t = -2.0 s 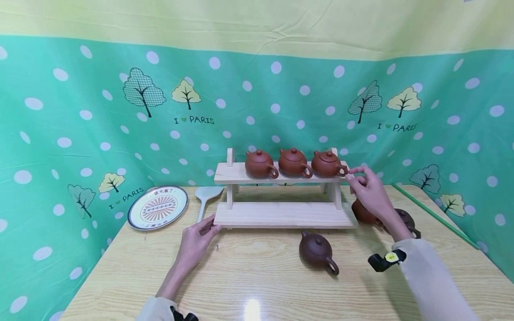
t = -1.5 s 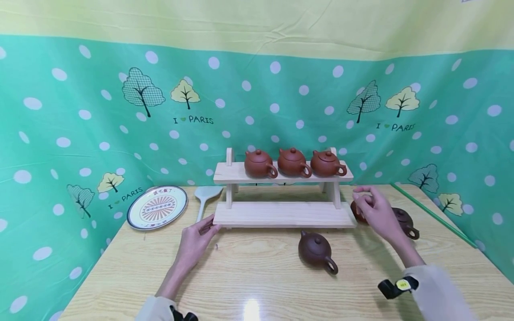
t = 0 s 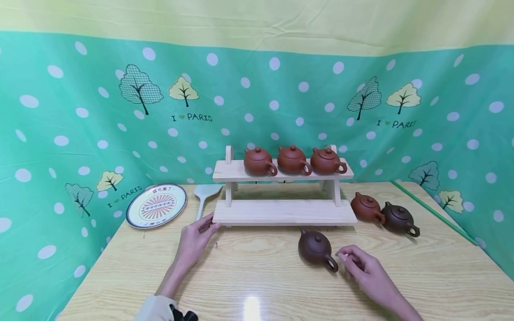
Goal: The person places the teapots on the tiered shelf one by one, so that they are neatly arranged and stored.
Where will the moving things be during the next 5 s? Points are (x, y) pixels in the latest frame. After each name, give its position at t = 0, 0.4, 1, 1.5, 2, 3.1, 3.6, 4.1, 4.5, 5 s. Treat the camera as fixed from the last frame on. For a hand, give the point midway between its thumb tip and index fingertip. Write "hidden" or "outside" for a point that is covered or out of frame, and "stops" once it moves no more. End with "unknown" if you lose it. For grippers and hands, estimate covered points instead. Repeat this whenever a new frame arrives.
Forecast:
round dark purple clay teapot: (315, 247) (315, 247) (315, 247) (315, 248) (315, 246) (304, 244) (297, 236) (288, 227) (283, 224) (277, 219)
right hand: (338, 259) (333, 266) (330, 271) (329, 269) (330, 265) (321, 261) (313, 254) (303, 244) (297, 239) (291, 234)

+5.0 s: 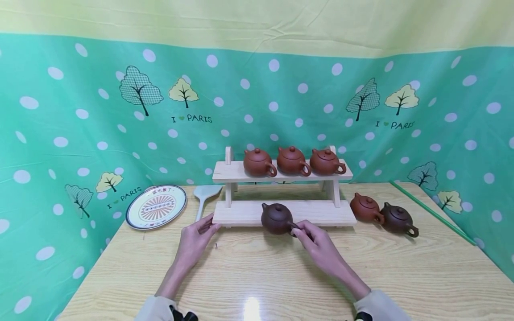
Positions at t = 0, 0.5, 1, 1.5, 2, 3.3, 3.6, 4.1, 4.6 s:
round dark purple clay teapot: (277, 219) (272, 215) (267, 212) (263, 210) stops
right hand: (291, 234) (285, 230) (279, 226) (274, 224) (270, 222) (285, 222) (299, 224) (327, 224) (354, 224)

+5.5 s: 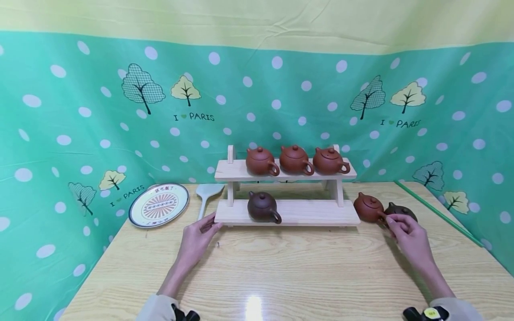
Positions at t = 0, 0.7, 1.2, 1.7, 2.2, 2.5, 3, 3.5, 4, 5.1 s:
reddish-brown clay teapot: (369, 209) (369, 209) (369, 208) (368, 208) (369, 208) (369, 210) (369, 212) (371, 214) (373, 211) (358, 211)
right hand: (388, 219) (388, 218) (385, 219) (382, 220) (381, 222) (382, 222) (384, 223) (385, 223) (390, 224) (377, 223)

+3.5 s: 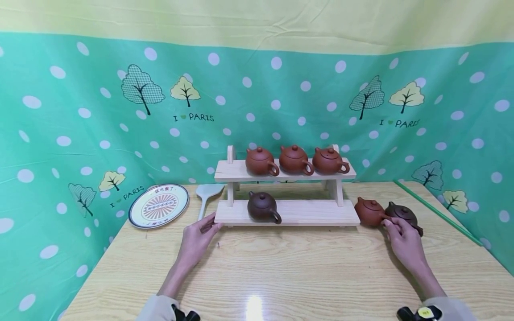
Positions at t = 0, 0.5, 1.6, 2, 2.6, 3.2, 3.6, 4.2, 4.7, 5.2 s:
reddish-brown clay teapot: (370, 213) (373, 211) (358, 210) (348, 209) (334, 209) (322, 210) (313, 211) (304, 209) (300, 208) (299, 208)
right hand: (385, 223) (389, 223) (377, 223) (366, 222) (352, 222) (338, 221) (329, 221) (318, 220) (313, 220) (310, 221)

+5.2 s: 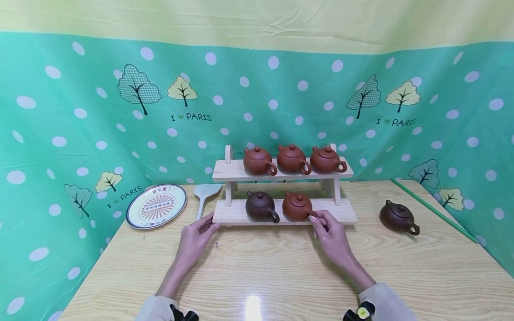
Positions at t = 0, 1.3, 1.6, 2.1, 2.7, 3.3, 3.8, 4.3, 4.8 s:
right hand: (308, 220) (323, 218) (339, 219) (368, 220) (403, 225) (423, 228) (418, 229) stops

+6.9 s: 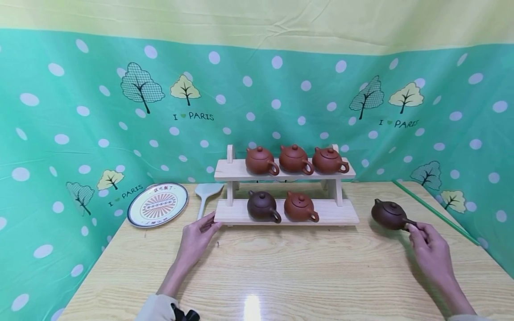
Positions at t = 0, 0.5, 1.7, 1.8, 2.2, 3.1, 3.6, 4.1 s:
squat dark brown clay teapot: (390, 215) (382, 213) (359, 211) (357, 210) (349, 209) (338, 209) (335, 208) hidden
right hand: (410, 228) (404, 226) (380, 223) (378, 223) (369, 222) (356, 221) (352, 220) unknown

